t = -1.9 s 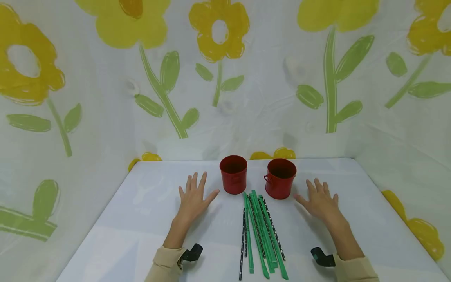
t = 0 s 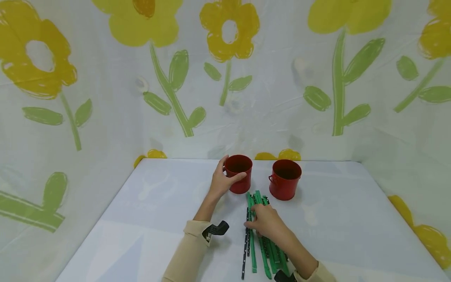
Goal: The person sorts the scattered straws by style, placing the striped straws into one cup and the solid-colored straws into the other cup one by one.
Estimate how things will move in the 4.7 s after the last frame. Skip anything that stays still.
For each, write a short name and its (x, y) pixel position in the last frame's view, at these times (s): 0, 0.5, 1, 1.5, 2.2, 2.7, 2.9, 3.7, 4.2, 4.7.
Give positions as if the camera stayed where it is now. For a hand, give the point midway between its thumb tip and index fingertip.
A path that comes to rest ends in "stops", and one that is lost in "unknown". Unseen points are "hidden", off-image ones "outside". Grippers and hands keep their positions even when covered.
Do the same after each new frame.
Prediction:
green wrapped straw: (252, 233) (252, 233) (254, 233) (257, 228) (258, 193) (255, 175) (256, 164) (249, 133) (246, 141) (245, 142)
right hand: (246, 220) (247, 220) (247, 219) (252, 212) (256, 189) (254, 172) (254, 163) (248, 133) (245, 142) (244, 144)

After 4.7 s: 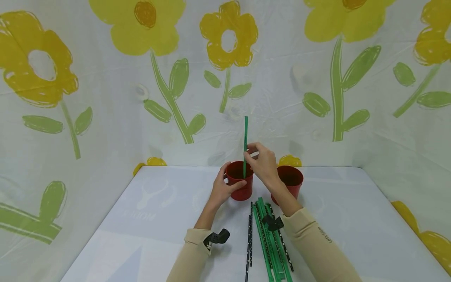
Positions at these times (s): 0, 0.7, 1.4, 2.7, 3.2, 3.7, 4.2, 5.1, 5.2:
green wrapped straw: (245, 149) (238, 159) stops
right hand: (244, 151) (248, 162) (253, 183) (252, 220) (251, 225) stops

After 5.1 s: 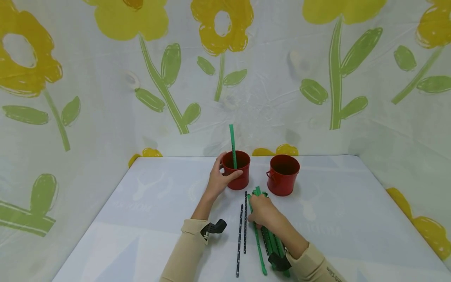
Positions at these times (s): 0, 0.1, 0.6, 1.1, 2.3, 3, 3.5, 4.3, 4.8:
green wrapped straw: (257, 235) (257, 235) (258, 235) (259, 235) (261, 213) (262, 197) (259, 185) (255, 177) (249, 157)
right hand: (247, 216) (247, 216) (247, 216) (247, 215) (253, 192) (256, 182) (258, 171) (253, 170) (248, 155)

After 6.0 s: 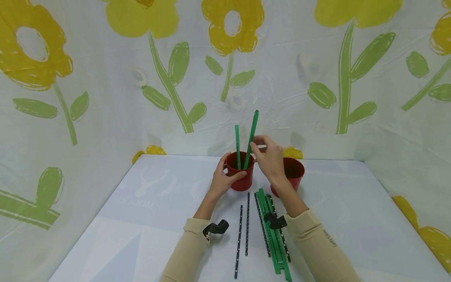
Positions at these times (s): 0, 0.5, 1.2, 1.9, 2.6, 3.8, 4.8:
right hand: (250, 141) (246, 150) (247, 152) (252, 169) (254, 181) (258, 206) (258, 209)

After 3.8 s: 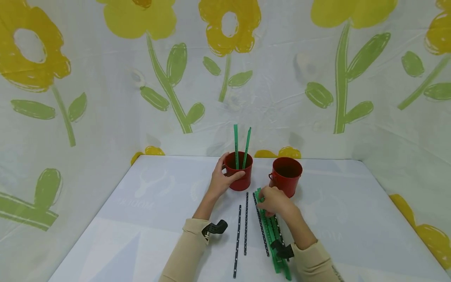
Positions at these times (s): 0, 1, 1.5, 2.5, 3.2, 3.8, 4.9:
green wrapped straw: (268, 233) (265, 233) (265, 233) (264, 233) (264, 233) (264, 226) (260, 194)
right hand: (257, 205) (257, 208) (257, 210) (256, 209) (256, 208) (256, 202) (258, 176)

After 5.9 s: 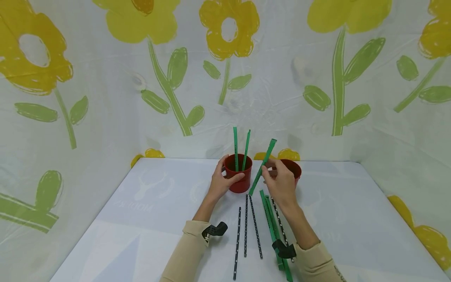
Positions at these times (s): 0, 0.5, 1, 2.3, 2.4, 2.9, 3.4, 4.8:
green wrapped straw: (262, 167) (265, 156) (252, 139) (245, 144) (244, 145) (236, 150) stops
right hand: (262, 166) (264, 155) (252, 137) (245, 143) (244, 143) (247, 147) (254, 158) (262, 173)

